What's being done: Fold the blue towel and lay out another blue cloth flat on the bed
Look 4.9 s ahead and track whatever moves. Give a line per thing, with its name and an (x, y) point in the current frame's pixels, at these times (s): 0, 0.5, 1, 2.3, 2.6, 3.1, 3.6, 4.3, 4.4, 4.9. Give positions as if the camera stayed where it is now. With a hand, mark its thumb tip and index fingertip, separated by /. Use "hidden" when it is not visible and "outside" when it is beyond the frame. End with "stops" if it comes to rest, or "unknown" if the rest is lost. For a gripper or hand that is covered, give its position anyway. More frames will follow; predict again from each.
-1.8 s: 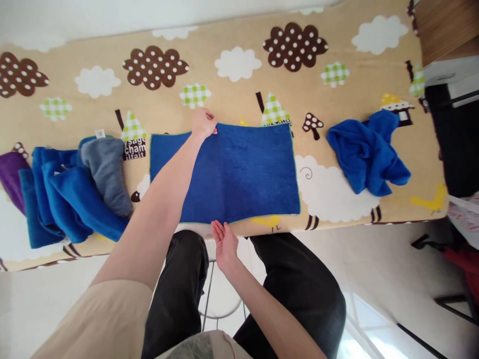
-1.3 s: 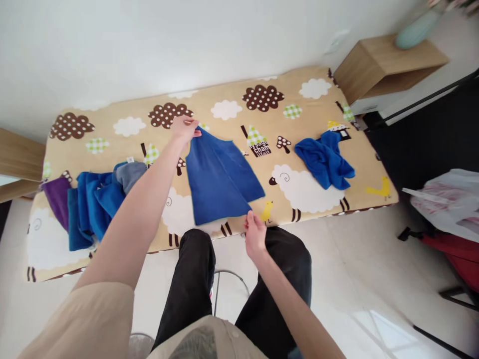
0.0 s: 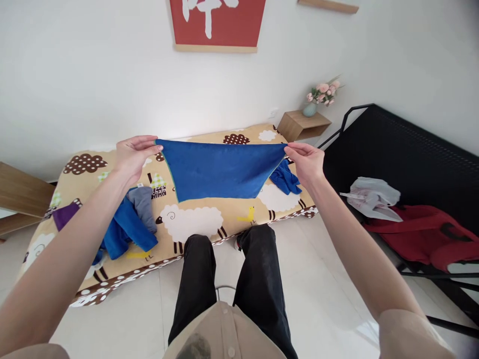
blue towel with green trim: (220, 169) (217, 175) (217, 196) (207, 197) (208, 201) (208, 209) (210, 210) (209, 211) (210, 211) (209, 205)
left hand: (167, 149)/(157, 138) (164, 156)/(158, 152) (170, 184)/(164, 180) (183, 219)/(179, 218) (180, 225)/(177, 224) (182, 236)/(178, 235) (180, 196)/(178, 196) (178, 193)/(178, 194) (181, 194)/(179, 194) (181, 187)/(178, 184)
right hand: (283, 147)/(288, 145) (276, 162)/(280, 158) (270, 175)/(274, 174) (234, 208)/(239, 208) (237, 210)/(244, 211) (240, 219)/(247, 219) (228, 191)/(232, 191) (229, 183)/(230, 184) (228, 183)/(229, 182) (227, 179)/(228, 178)

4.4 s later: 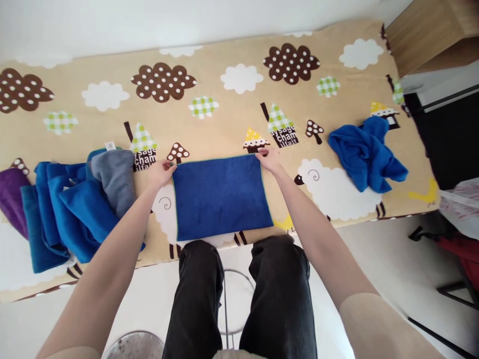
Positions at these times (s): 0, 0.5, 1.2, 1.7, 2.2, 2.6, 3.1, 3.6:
left hand: (176, 167)/(173, 167) (176, 156)/(171, 149) (204, 197)/(208, 183) (175, 253)/(176, 239) (189, 319)/(178, 293) (164, 355)/(142, 329) (145, 318)/(123, 292) (169, 262)/(166, 255)
right hand: (256, 154)/(257, 153) (256, 148)/(258, 145) (245, 193)/(239, 179) (288, 232)/(281, 223) (293, 311)/(317, 282) (319, 320)/(341, 290) (315, 306)/(321, 277) (294, 249)/(290, 236)

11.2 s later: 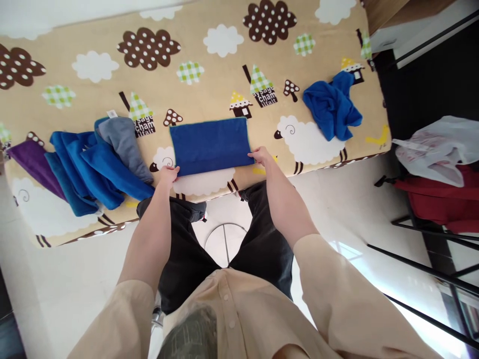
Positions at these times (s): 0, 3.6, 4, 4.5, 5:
blue towel with green trim: (211, 147) (213, 157) stops
right hand: (246, 155)/(252, 153) (251, 164)/(256, 165) (254, 167)/(258, 165) (254, 164)/(255, 162) (250, 171)/(247, 160)

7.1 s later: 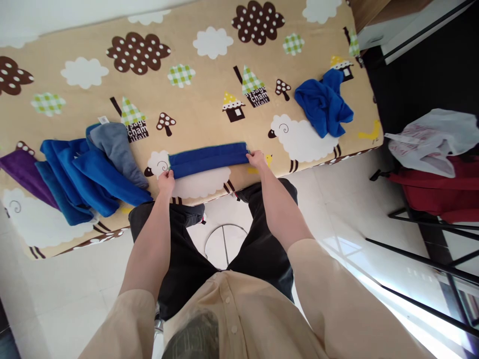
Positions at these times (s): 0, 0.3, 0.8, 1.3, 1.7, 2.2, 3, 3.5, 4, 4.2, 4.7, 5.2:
right hand: (247, 154)/(247, 158) (248, 157)/(251, 157) (248, 158)/(252, 155) (249, 160)/(251, 157) (247, 158)/(250, 158) (249, 164)/(244, 157) (250, 162)/(243, 153) (246, 150)/(245, 151) (246, 147)/(245, 152) (246, 149)/(246, 153) (246, 151)/(246, 154) (244, 156)/(237, 148)

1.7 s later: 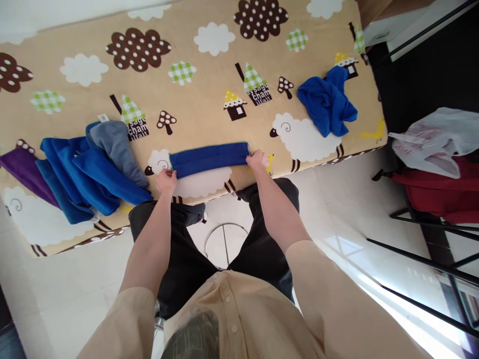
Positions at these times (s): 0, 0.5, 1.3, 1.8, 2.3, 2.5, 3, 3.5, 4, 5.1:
blue towel with green trim: (210, 159) (210, 158) (209, 157) (209, 152) (210, 157) (210, 158) (210, 158) (208, 158) (207, 159) (131, 167)
left hand: (174, 172)/(172, 173) (178, 172)/(180, 168) (172, 176)/(177, 165) (170, 162)/(171, 163) (169, 163)/(171, 166) (169, 164)/(171, 166) (171, 167)/(170, 167) (176, 166)/(172, 171) (175, 165)/(171, 163) (51, 164)/(55, 147)
right hand: (248, 157)/(251, 157) (250, 163)/(244, 156) (251, 161)/(243, 152) (247, 149)/(246, 150) (247, 146)/(246, 151) (247, 148)/(246, 151) (247, 150)/(247, 153) (244, 155)/(238, 147) (243, 161)/(239, 153) (156, 193)/(154, 184)

